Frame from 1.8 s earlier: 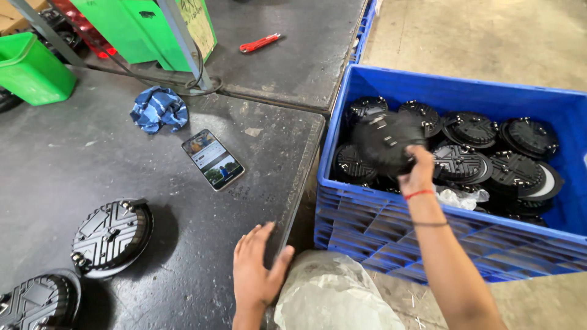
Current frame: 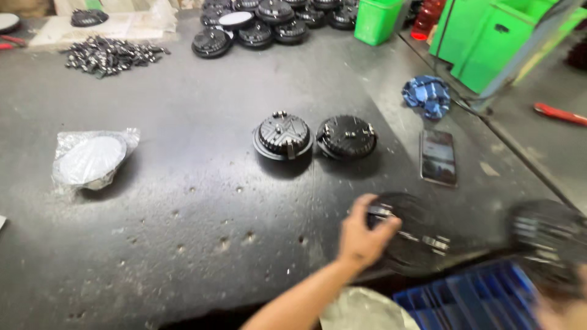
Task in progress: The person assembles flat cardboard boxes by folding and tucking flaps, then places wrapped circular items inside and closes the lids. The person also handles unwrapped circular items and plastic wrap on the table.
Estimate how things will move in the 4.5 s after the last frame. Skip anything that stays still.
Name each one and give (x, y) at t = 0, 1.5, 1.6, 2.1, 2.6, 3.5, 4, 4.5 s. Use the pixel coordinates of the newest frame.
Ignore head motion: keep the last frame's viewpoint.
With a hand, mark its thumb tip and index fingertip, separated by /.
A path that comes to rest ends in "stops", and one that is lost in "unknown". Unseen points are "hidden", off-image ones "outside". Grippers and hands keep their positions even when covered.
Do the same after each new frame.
black round downlight with ribbed back: (408, 234) (276, 198) stops
black round downlight with ribbed back: (548, 246) (358, 192) stops
clear plastic bag: hidden hidden hidden hidden (338, 326) (209, 252) (164, 217) (157, 228)
left hand: (391, 220)/(370, 196) (247, 204)/(236, 188) (242, 226)/(230, 207) outside outside/(294, 300) (174, 277)/(134, 245) (198, 261)/(204, 233) (198, 259)/(202, 238)
right hand: (558, 263)/(545, 250) outside/(376, 329) outside (320, 328)/(327, 323) (359, 295)/(359, 290) (244, 259)/(244, 250) (435, 203)/(441, 194) (465, 159)/(461, 156)

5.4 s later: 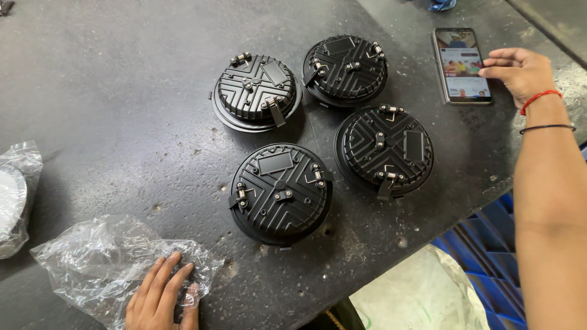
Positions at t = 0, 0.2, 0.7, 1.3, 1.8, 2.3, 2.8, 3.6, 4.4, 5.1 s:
clear plastic bag: (124, 268) (123, 268) (124, 267) (125, 267) (122, 268) (123, 267) (123, 267) (122, 267) (161, 294) (169, 302)
left hand: (194, 288)/(187, 268) (193, 289)/(187, 268) (193, 287)/(187, 269) (196, 288)/(189, 269) (192, 288)/(186, 270) (191, 288)/(184, 270) (192, 288)/(186, 270) (185, 293)/(185, 266) (201, 299)/(200, 263) outside/(264, 292)
right hand: (485, 73)/(491, 55) (490, 65)/(492, 55) (496, 55)/(493, 55) (493, 58)/(492, 56) (486, 71)/(494, 53) (493, 58)/(492, 54) (495, 56)/(494, 53) (492, 53)/(492, 51) (271, 327)/(252, 318) (153, 326)/(134, 266)

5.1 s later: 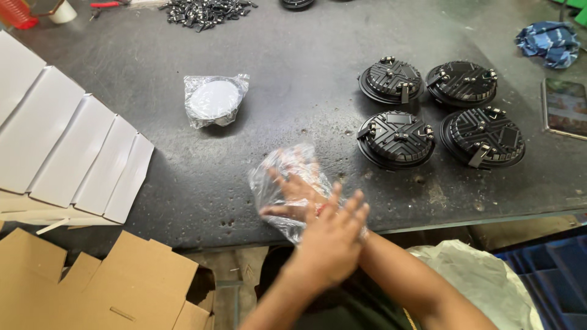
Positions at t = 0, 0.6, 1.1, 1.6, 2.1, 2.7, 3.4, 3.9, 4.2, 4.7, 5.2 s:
black round downlight with ribbed back: (396, 138) (396, 138) (397, 140) (395, 179) (344, 241) (316, 140) (302, 168) (313, 182) (321, 195) (329, 194) (323, 177)
clear plastic bag: (292, 191) (296, 204) (280, 193) (278, 193) (305, 186) (318, 137) (301, 184) (314, 196) (330, 196) (342, 194) (327, 176)
left hand: (363, 239)/(360, 205) (340, 203)/(329, 171) (323, 206)/(325, 194) (330, 186)/(326, 184) (360, 201)/(361, 201) (294, 183)/(285, 180) (282, 235)/(290, 226) (315, 234)/(312, 198) (349, 207)/(353, 162) (335, 202)/(335, 176) (326, 192)/(339, 175)
right hand: (267, 211)/(271, 167) (330, 258)/(323, 229) (354, 160)/(377, 120) (414, 199)/(395, 176) (369, 259)/(354, 252) (311, 166)/(315, 144) (318, 228)/(316, 197) (350, 224)/(343, 206) (346, 216)/(338, 190) (370, 189)/(354, 187) (333, 180)/(336, 158)

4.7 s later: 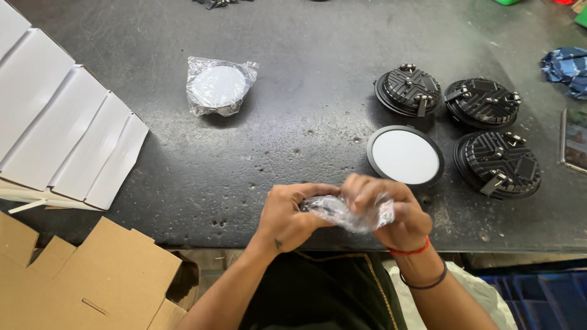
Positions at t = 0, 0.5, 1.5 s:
black round downlight with ribbed back: (330, 209) (326, 191) (221, 85)
clear plastic bag: (344, 211) (330, 189) (229, 79)
left hand: (335, 217)/(338, 188) (328, 206)/(343, 191) (237, 92)/(248, 73)
right hand: (376, 212)/(359, 208) (335, 193)/(342, 171) (390, 235)/(393, 226)

